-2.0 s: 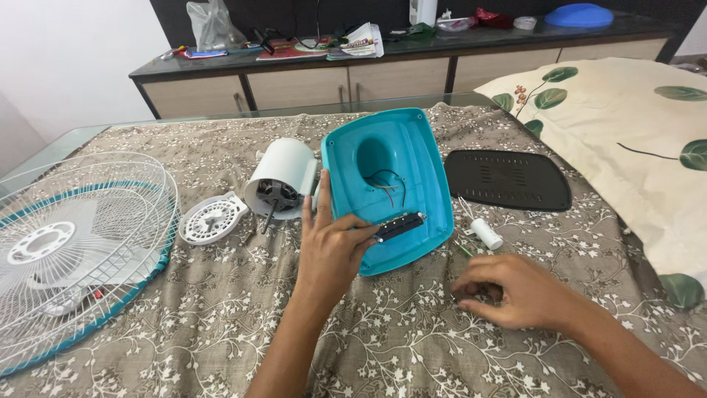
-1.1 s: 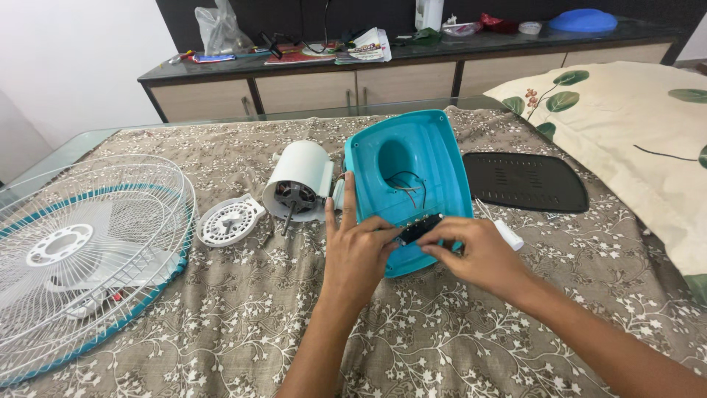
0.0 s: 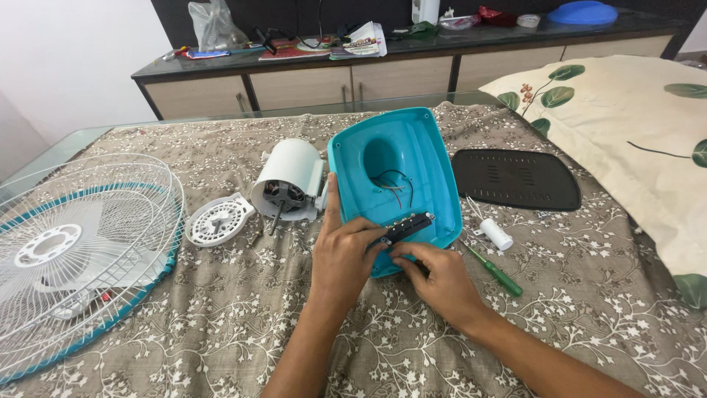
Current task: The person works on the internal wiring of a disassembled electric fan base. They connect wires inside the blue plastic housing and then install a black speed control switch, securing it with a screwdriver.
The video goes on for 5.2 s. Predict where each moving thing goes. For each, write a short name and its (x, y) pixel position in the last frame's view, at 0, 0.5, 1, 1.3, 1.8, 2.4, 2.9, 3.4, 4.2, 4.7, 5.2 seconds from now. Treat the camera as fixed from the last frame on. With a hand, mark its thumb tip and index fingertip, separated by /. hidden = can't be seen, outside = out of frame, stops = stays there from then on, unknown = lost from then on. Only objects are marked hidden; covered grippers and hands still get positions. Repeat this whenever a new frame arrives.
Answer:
small metal screw: hidden hidden hidden hidden (396, 263) (392, 247) (393, 241) hidden hidden hidden hidden
left hand: (382, 248)/(385, 230) (378, 245)/(382, 212) (360, 235)/(316, 183) (360, 234)/(328, 193) (360, 233)/(328, 194) (360, 233)/(329, 194) (370, 240)/(335, 194) stops
right hand: (398, 265)/(393, 251) (402, 257)/(396, 247) (401, 260)/(394, 253) (403, 268)/(397, 256) (399, 273)/(396, 264) (409, 261)/(395, 250) (399, 248)/(397, 237) (396, 252)/(395, 244) (398, 245)/(397, 240) stops

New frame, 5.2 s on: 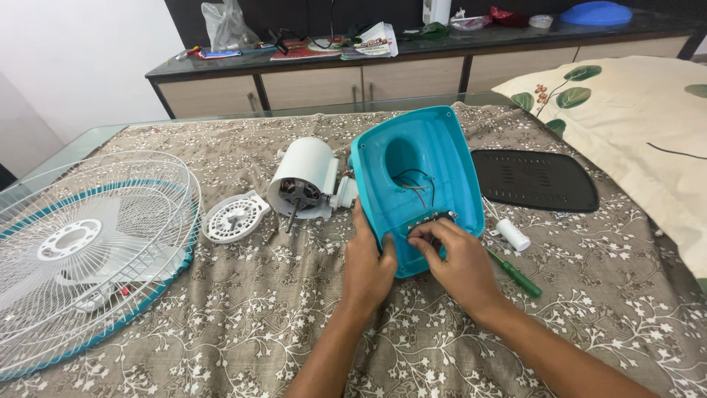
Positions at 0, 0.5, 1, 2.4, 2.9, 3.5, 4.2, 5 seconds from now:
green-handled screwdriver: (514, 272) (514, 272) (514, 272) (452, 258) (449, 258) (424, 244) (424, 250) (436, 256)
left hand: (385, 236)/(354, 193) (388, 236)/(356, 192) (389, 235)/(362, 195) (403, 243)/(378, 204) stops
right hand: (410, 244)/(414, 237) (410, 244)/(414, 236) (455, 239)/(472, 242) (438, 263)/(438, 249) (438, 261)/(437, 248) (424, 250)/(434, 252) (428, 257)/(437, 252) (429, 263)/(445, 260)

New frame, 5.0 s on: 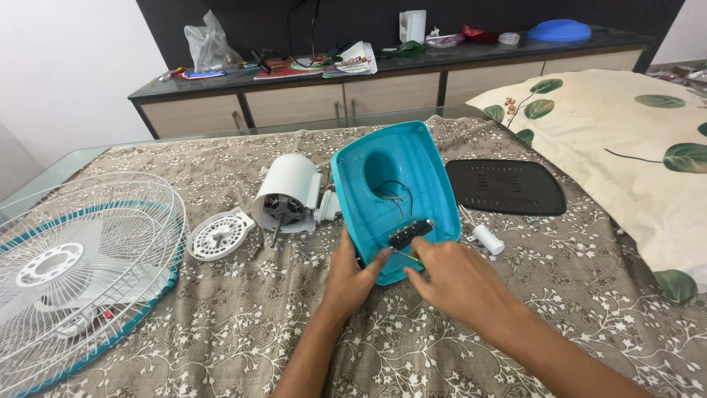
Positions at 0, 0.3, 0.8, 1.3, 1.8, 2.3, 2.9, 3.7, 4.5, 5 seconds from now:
green-handled screwdriver: (416, 262) (415, 258) (412, 252) (422, 260) (404, 253) (411, 256) (407, 253) (413, 251) (419, 256) (410, 252)
right hand: (411, 269)/(426, 266) (414, 264)/(419, 254) (405, 256)/(421, 255) (419, 265)/(425, 256) (406, 257)/(424, 261) (420, 265)/(418, 253) (406, 256)/(425, 257) (415, 263)/(421, 250) (421, 265)/(425, 252) (407, 260)/(431, 263)

